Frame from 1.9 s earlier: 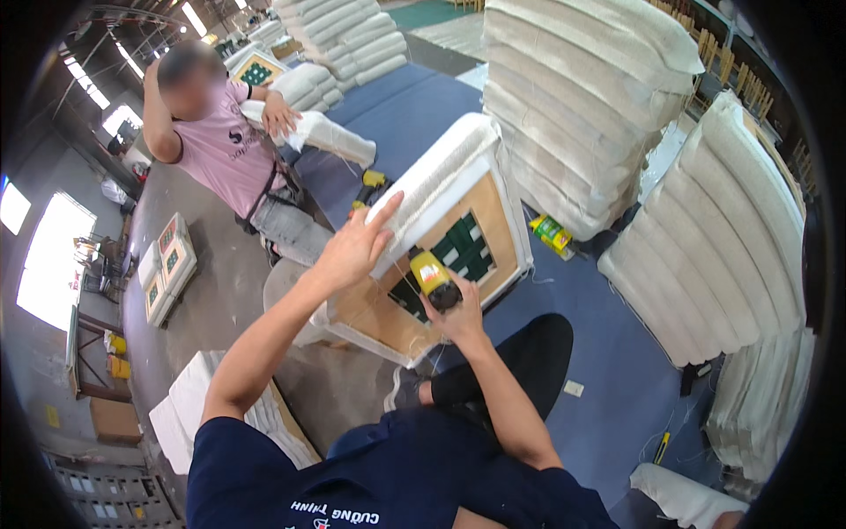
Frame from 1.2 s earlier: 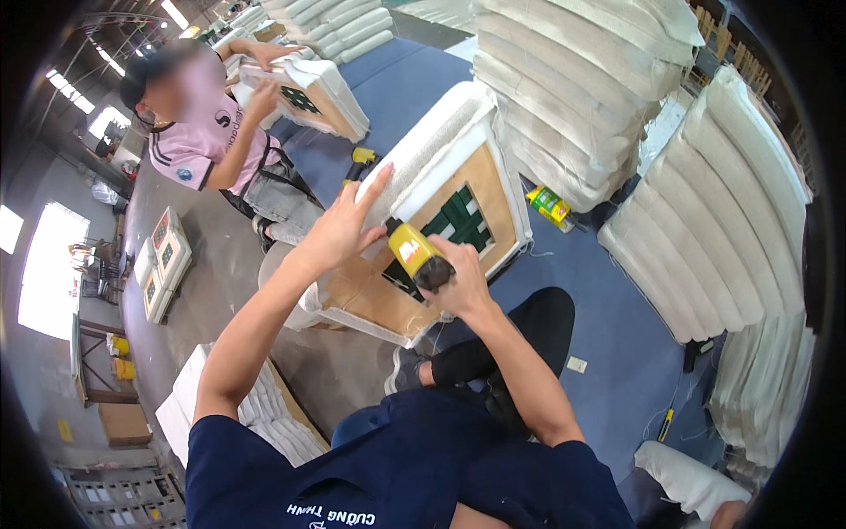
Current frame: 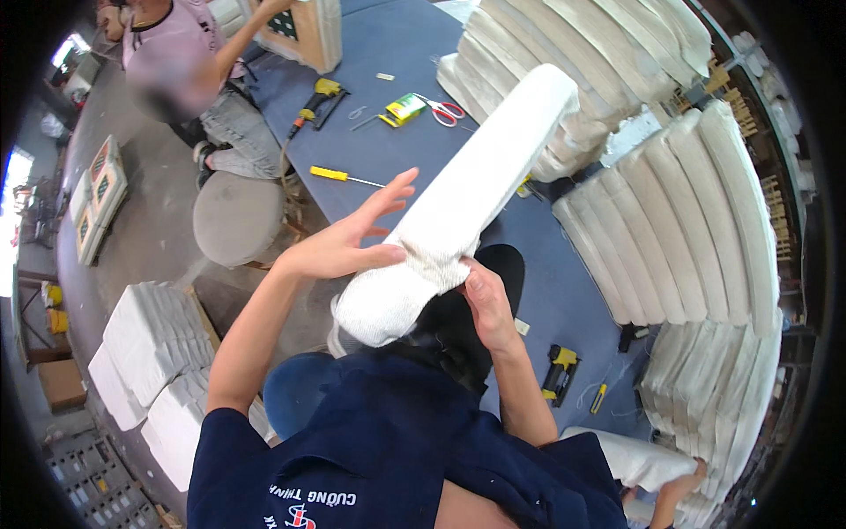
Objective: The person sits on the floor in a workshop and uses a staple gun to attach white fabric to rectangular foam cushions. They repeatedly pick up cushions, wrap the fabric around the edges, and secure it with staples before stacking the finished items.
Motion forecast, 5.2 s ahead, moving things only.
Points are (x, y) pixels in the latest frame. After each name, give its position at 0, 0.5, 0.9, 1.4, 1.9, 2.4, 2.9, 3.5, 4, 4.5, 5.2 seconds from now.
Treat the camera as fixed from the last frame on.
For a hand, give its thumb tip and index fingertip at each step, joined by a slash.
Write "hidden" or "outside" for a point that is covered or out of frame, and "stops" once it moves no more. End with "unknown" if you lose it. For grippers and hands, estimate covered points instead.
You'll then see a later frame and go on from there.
white upholstered seat cushion: (456, 205) (465, 212) (460, 195) (442, 186) (454, 191) (453, 190) (465, 203) (473, 203) (456, 193) (450, 167) (452, 171)
small beige card: (522, 327) (522, 327) (522, 327) (522, 327) (497, 320) (456, 309) (383, 288) (414, 269) (398, 250) (381, 234) hidden
left hand: (403, 254)/(411, 176) (419, 268)/(446, 178) (409, 238)/(466, 188) (463, 387)/(460, 383) (531, 341)/(536, 338) (478, 350)/(488, 341) (373, 302)/(374, 266) (418, 298)/(409, 259) (405, 282)/(393, 241) (384, 258)/(371, 224) (370, 223)/(358, 169)
right hand: (462, 274)/(438, 267) (443, 278)/(437, 265) (436, 258)/(428, 257) (404, 260)/(405, 254) (422, 266)/(420, 262) (422, 262)/(422, 261) (437, 261)/(436, 269) (449, 277)/(440, 273) (431, 264)/(421, 253) (399, 244)/(399, 250) (380, 228)/(383, 234)

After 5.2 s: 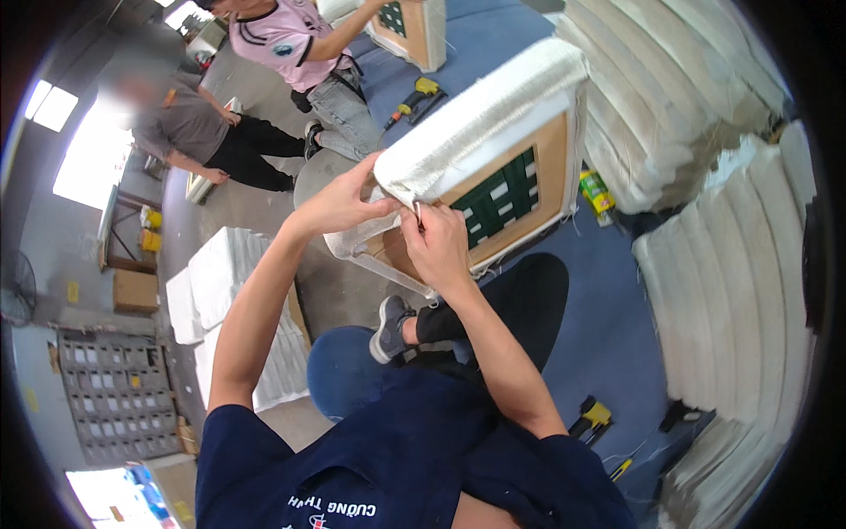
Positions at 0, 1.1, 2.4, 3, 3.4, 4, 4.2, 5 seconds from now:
white upholstered seat cushion: (476, 165) (461, 167) (457, 164) (478, 205) (498, 215) (535, 248) (532, 251) (527, 255)
yellow pneumatic staple gun: (591, 419) (598, 345) (594, 373) (586, 385) (580, 394) stops
small beige card: hidden hidden (331, 188) (560, 298) (596, 357) stops
left hand: (397, 205)/(400, 157) (396, 196)/(393, 152) (321, 186)/(325, 179) (383, 305)/(364, 233) (381, 325)/(393, 263) (413, 351)/(457, 320) (410, 346)/(453, 317) (327, 247)/(371, 212)
right hand: (406, 212)/(412, 219) (578, 345)/(598, 331) (585, 374)/(608, 363) (558, 305)/(558, 295) (527, 315)/(508, 301) (497, 324)/(473, 300) (482, 326)/(459, 307) (477, 321)/(465, 297)

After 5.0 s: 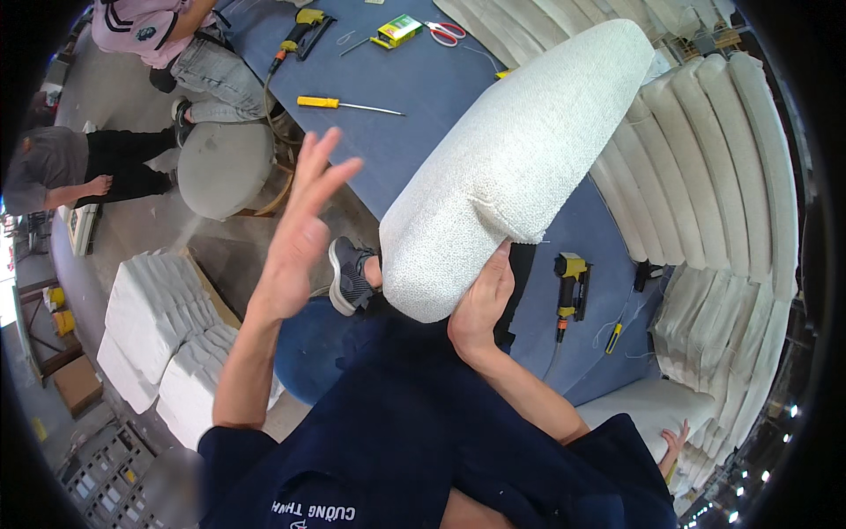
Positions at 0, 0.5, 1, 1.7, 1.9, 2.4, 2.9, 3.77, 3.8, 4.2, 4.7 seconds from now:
white upholstered seat cushion: (509, 165) (510, 153) (422, 102) (407, 112) (410, 116) (417, 104) (422, 89) (415, 104) (413, 105) (410, 105) (469, 85)
yellow pneumatic staple gun: (571, 283) (571, 283) (571, 283) (572, 277) (576, 274) (466, 244) (455, 221) (422, 247) (422, 248) (501, 254) (581, 309)
left hand: (324, 225)/(352, 158) (418, 263)/(451, 205) (351, 244)/(375, 177) (327, 212)/(347, 148) (335, 212)/(357, 147) (340, 219)/(361, 151) (338, 212)/(358, 145) (320, 228)/(357, 143) (319, 227)/(356, 142) (344, 230)/(358, 144) (417, 159)/(387, 52)
right hand: (502, 248)/(469, 227) (489, 239)/(455, 219) (389, 192)/(362, 208) (554, 299)/(581, 280) (566, 285)/(582, 272) (434, 277)/(435, 223) (424, 257)/(421, 207) (401, 289)/(400, 240) (401, 287)/(399, 240) (456, 291)/(460, 250) (543, 271)/(555, 265)

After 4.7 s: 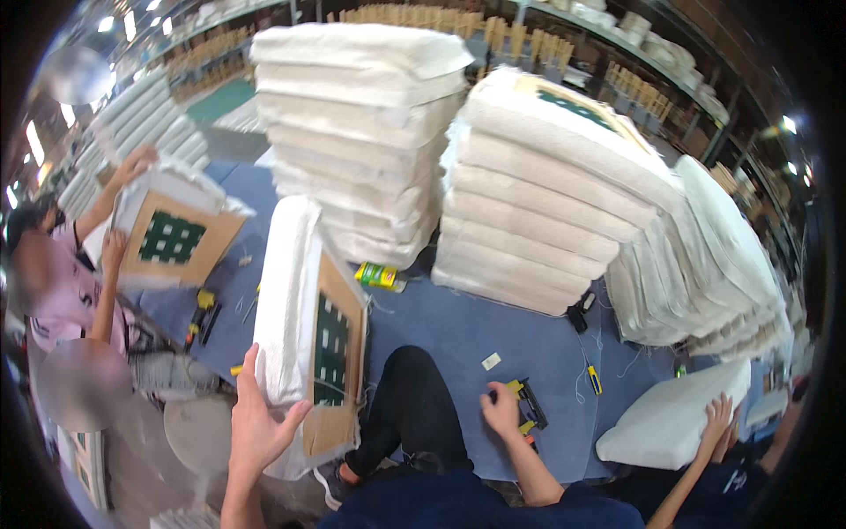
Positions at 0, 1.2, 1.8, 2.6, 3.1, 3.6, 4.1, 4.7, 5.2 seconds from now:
white upholstered seat cushion: (311, 337) hidden (628, 106) (583, 160) stops
right hand: (482, 397)/(491, 385) (779, 160)/(785, 151) (588, 130)/(599, 92) (437, 415)/(407, 352) (427, 464)/(377, 422) (429, 464)/(375, 425) (431, 478)/(376, 442) (428, 477)/(376, 439) (434, 485)/(378, 455)

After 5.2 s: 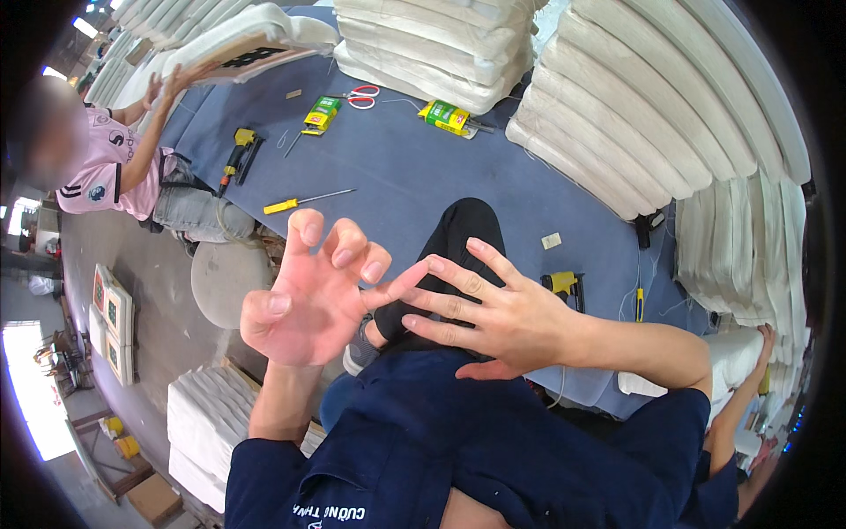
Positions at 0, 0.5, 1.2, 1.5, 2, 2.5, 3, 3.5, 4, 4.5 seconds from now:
left hand: (278, 306)/(309, 237) (257, 313)/(280, 241) (260, 383)/(268, 274) (273, 386)/(273, 290) (275, 351)/(274, 257) (298, 347)/(312, 262) (275, 359)/(296, 270) (291, 389)/(292, 302) (330, 335)/(319, 265) (424, 234)/(401, 185)
right hand: (465, 376)/(410, 327) (487, 332)/(431, 315) (496, 343)/(445, 312) (483, 371)/(447, 335) (449, 401)/(429, 364) (450, 394)/(442, 361) (482, 351)/(445, 320) (486, 358)/(461, 319) (473, 253)/(470, 233) (454, 169)/(450, 167)

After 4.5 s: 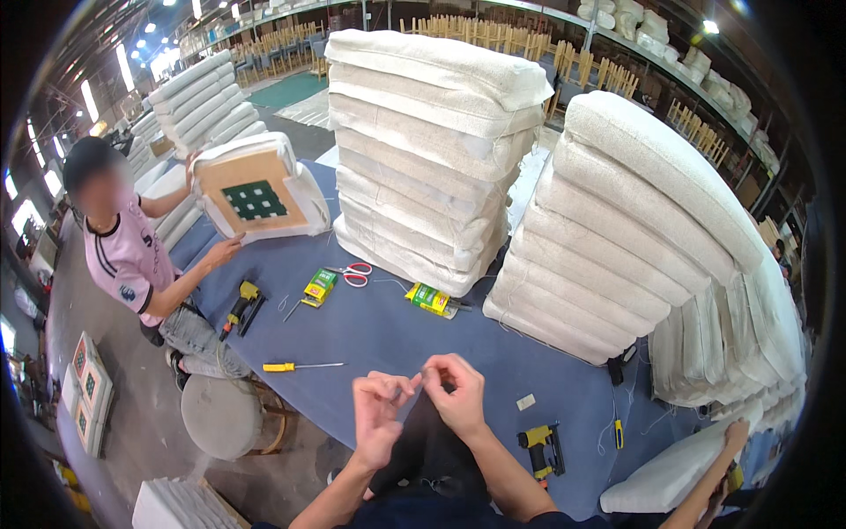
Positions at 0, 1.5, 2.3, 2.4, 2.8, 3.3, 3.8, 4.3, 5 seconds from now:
seat cushion with loose white fabric: (436, 63) (502, 71) (317, 383) (359, 404) (411, 419) (452, 408) (435, 417) (452, 436) (449, 422)
left hand: (406, 426)/(389, 393) (373, 82)/(435, 54) (137, 368)/(96, 332) (184, 374)/(156, 332) (234, 368)/(241, 317) (379, 331)/(414, 272) (382, 396)/(415, 331) (375, 436)/(417, 373) (410, 444)/(447, 371)
right hand: (431, 369)/(428, 367) (513, 454)/(498, 470) (464, 221)/(417, 205) (486, 276)/(445, 261) (544, 356)/(516, 341) (570, 493)/(566, 489) outside/(566, 527) (511, 469)/(500, 463) (487, 446)/(524, 397)

